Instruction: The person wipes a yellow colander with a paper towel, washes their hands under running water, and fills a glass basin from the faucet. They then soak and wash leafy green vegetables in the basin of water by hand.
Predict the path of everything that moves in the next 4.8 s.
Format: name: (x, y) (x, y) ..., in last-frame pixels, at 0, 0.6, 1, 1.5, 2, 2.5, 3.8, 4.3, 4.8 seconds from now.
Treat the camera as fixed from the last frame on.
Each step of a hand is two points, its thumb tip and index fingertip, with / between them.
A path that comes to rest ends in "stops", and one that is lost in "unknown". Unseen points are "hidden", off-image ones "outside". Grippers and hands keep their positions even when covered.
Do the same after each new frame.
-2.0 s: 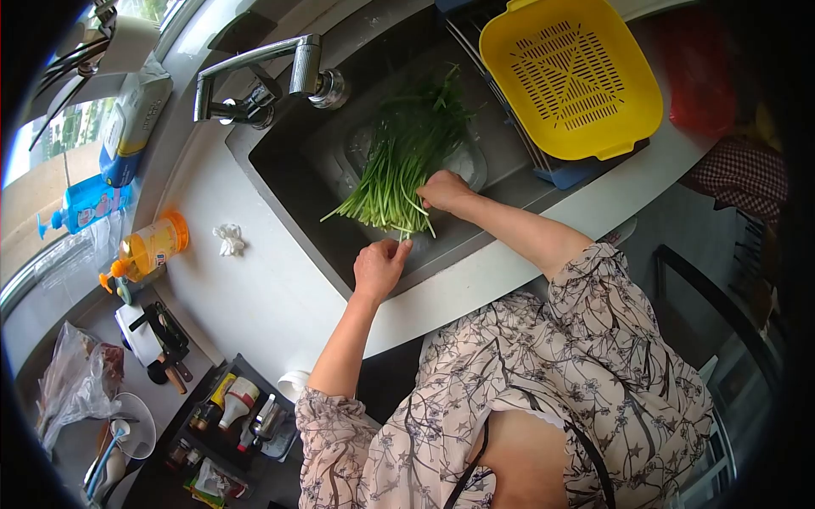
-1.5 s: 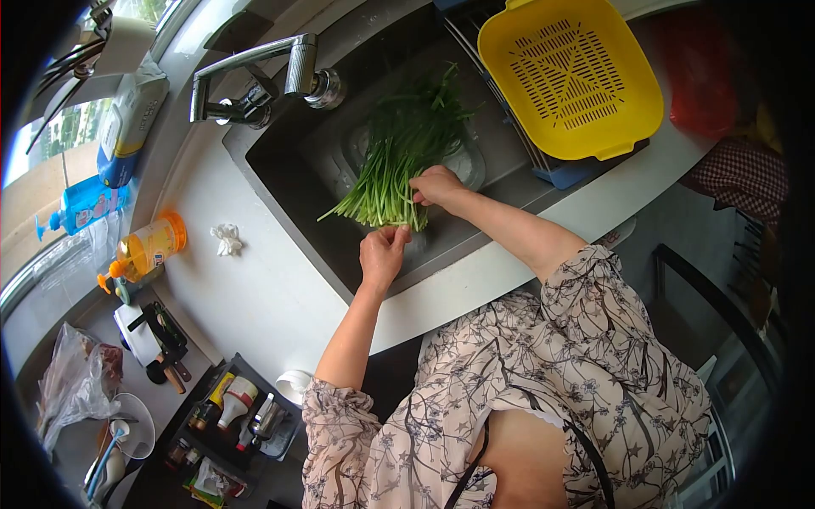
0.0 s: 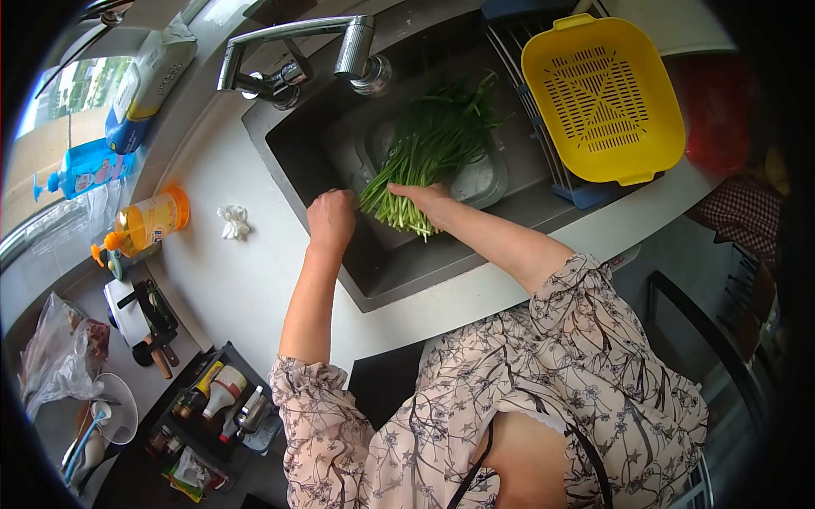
small green leaf scrap: hidden hidden hidden (350, 178) (257, 163) stops
left hand: (350, 205)/(352, 198) (358, 193)/(356, 197) (369, 211)/(372, 198) (360, 208)/(358, 217) (378, 218)/(377, 214) (354, 260)/(352, 262) (377, 198)/(373, 186) (382, 201)/(383, 192) (420, 154)/(397, 169)
right hand: (389, 186)/(410, 190) (385, 193)/(395, 192) (389, 194)/(405, 193) stops

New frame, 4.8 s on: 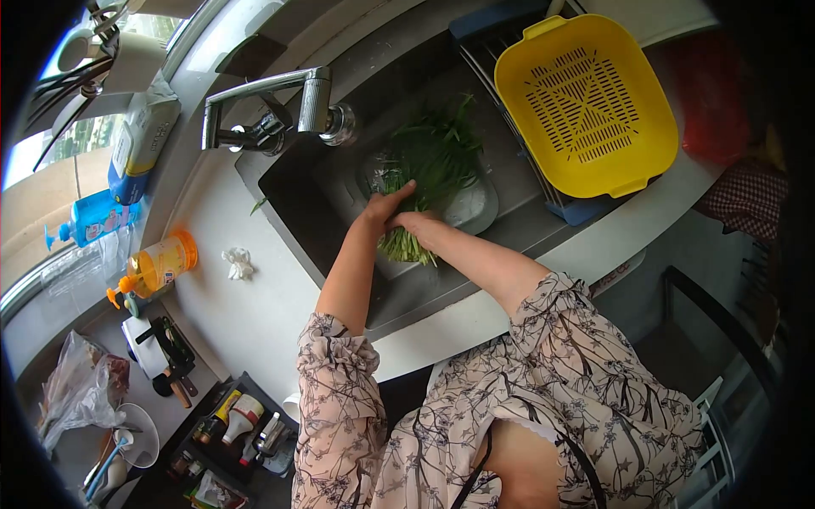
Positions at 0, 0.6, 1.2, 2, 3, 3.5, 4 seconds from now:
bunch of green chives: (423, 182) (423, 181) (392, 221) (404, 190) (421, 218) (385, 182) (377, 167)
left hand: (408, 183)/(390, 196) (422, 195)/(419, 212) (396, 247)/(384, 244) (406, 207)/(412, 221) (420, 193)/(451, 200) (381, 171)/(439, 141) (376, 156)/(436, 128)
right hand: (387, 225)/(392, 220) (392, 218)/(390, 220) (351, 292)/(350, 274) (383, 234)/(382, 230) (416, 240)/(417, 235) (440, 208)/(441, 166) (430, 195)/(433, 152)

